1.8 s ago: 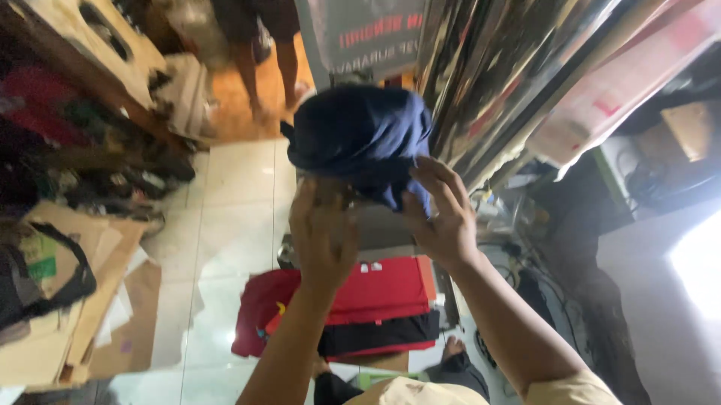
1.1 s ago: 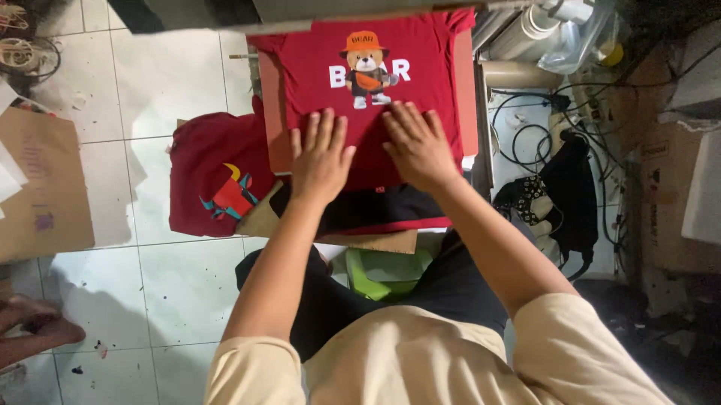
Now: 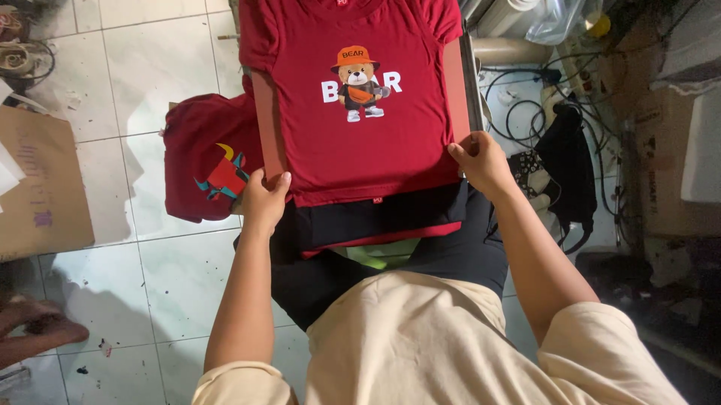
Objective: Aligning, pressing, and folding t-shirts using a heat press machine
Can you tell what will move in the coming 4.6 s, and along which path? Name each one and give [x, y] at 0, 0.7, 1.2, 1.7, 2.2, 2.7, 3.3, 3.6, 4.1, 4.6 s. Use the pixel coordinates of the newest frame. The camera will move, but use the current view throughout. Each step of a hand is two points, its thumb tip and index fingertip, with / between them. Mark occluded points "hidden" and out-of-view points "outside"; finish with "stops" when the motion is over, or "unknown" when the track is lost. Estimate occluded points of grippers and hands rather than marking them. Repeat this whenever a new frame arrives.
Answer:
red t-shirt with bear print: [363, 104] [359, 107] [357, 109] [356, 68] [357, 87] [361, 112] [364, 101] [370, 151] [371, 179] [363, 193]
heat press sliding platen with salmon pad: [363, 104] [353, 72] stops
left hand: [288, 174]/[267, 171] [281, 114]/[269, 115] [254, 88]/[254, 86] [238, 48]/[227, 24] [285, 143]/[284, 139] [278, 116]/[274, 109] [304, 130]/[304, 119] [312, 180]/[307, 175] [336, 196]/[332, 174] [299, 198]/[299, 193]
right hand: [450, 148]/[462, 149] [442, 93]/[451, 93] [458, 63]/[460, 58] [487, 22]/[496, 0] [444, 123]/[439, 117] [454, 102]/[452, 97] [433, 118]/[427, 108] [435, 168]/[437, 161] [408, 188]/[411, 168] [403, 177]/[403, 173]

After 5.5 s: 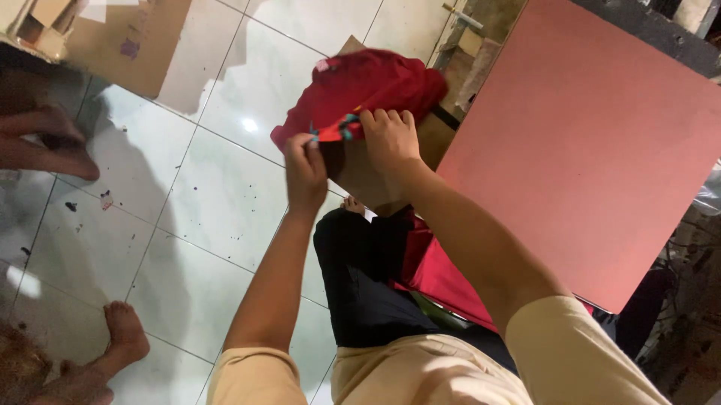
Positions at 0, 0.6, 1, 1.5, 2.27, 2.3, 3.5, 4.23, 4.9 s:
red t-shirt with bull print: [358, 96] [442, 194] [692, 235] [606, 184] [606, 185] [609, 186] [683, 282] [631, 163] [604, 174]
left hand: [316, 145]/[314, 139] [275, 123]/[256, 123] [559, 92]/[573, 86] [462, 183]/[471, 181] [471, 159]/[460, 152] [471, 156]/[460, 149] [582, 148]/[619, 87] [495, 127]/[474, 107] [458, 170]/[434, 167]
right hand: [376, 134]/[370, 125] [522, 178]/[528, 157] outside [598, 264]/[604, 253] [643, 258]/[645, 256] [645, 259]/[648, 257] outside [646, 236]/[647, 231] [603, 266]/[615, 269]

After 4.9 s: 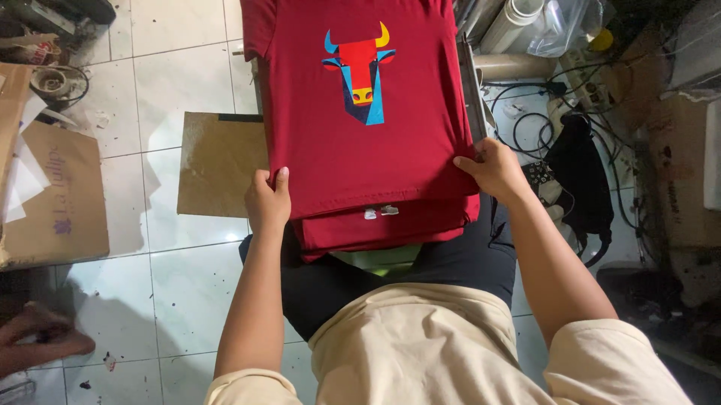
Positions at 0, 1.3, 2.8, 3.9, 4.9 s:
left hand: [285, 170]/[274, 180] [290, 118]/[274, 108] [285, 188]/[272, 186] [295, 184]/[281, 174] [347, 142]/[331, 111]
right hand: [456, 163]/[473, 158] [460, 92]/[475, 77] [461, 166]/[474, 163] [446, 166]/[454, 147] [381, 138]/[394, 99]

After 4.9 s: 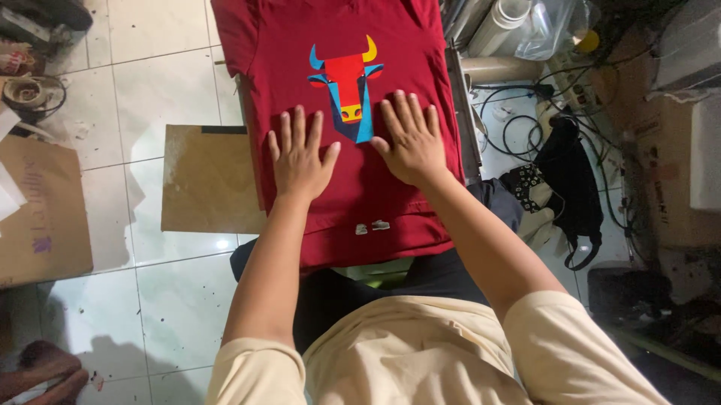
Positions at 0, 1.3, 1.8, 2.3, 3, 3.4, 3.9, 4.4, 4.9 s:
red t-shirt with bull print: [351, 107] [353, 122] [355, 144] [343, 100] [352, 142] [345, 132] [353, 125] [351, 123] [362, 216]
left hand: [338, 148]/[321, 116] [263, 156]/[261, 151] [225, 147]/[222, 137] [176, 65]/[161, 64] [257, 221]/[261, 210] [244, 162]/[241, 153] [250, 112]/[240, 109] [281, 164]/[280, 156] [301, 250]/[290, 243]
right hand: [373, 143]/[385, 104] [464, 105]/[464, 103] [489, 106]/[500, 100] unknown

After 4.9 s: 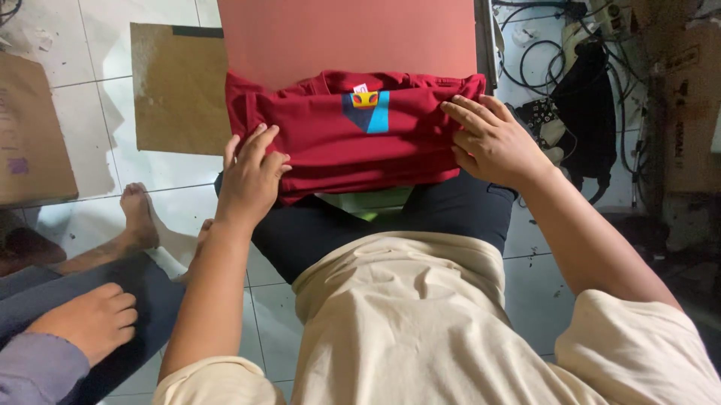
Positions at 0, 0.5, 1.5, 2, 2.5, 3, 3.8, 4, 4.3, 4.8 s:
red t-shirt with bull print: [360, 126] [360, 132] [364, 139] [365, 147] [368, 149] [363, 149] stops
left hand: [294, 164]/[283, 156] [326, 159]/[314, 139] [314, 144]/[300, 116] [309, 152]/[292, 131] [280, 137]/[255, 125] [298, 144]/[275, 147] [292, 152]/[265, 150] [293, 147]/[263, 145] [303, 143]/[285, 143] [313, 145]/[286, 133]
right hand: [449, 144]/[461, 140] [418, 139]/[423, 117] [408, 136]/[407, 112] [426, 135]/[434, 109] [461, 109]/[473, 84] [431, 141]/[454, 122] [430, 138]/[451, 124] [429, 131]/[449, 117] [431, 132]/[448, 117] [422, 143]/[442, 117]

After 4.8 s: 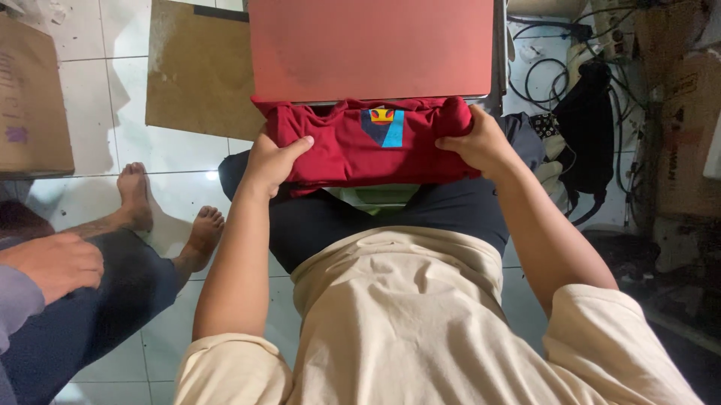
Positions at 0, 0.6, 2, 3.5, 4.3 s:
red t-shirt with bull print: [367, 144] [318, 99] [266, 100] [174, 91] [195, 87]
stack of folded black and red t-shirts: hidden [374, 175] [381, 124] hidden hidden
heat press sliding platen with salmon pad: [370, 47] [370, 47] [370, 47] [369, 14] outside
left hand: [320, 138]/[292, 123] [210, 108]/[199, 61] [144, 143]/[140, 128] [250, 83]/[240, 53] [296, 124]/[250, 94]
right hand: [430, 145]/[451, 121] [459, 87]/[457, 52] [411, 26]/[409, 15] [475, 135]/[480, 114] [450, 117]/[488, 83]

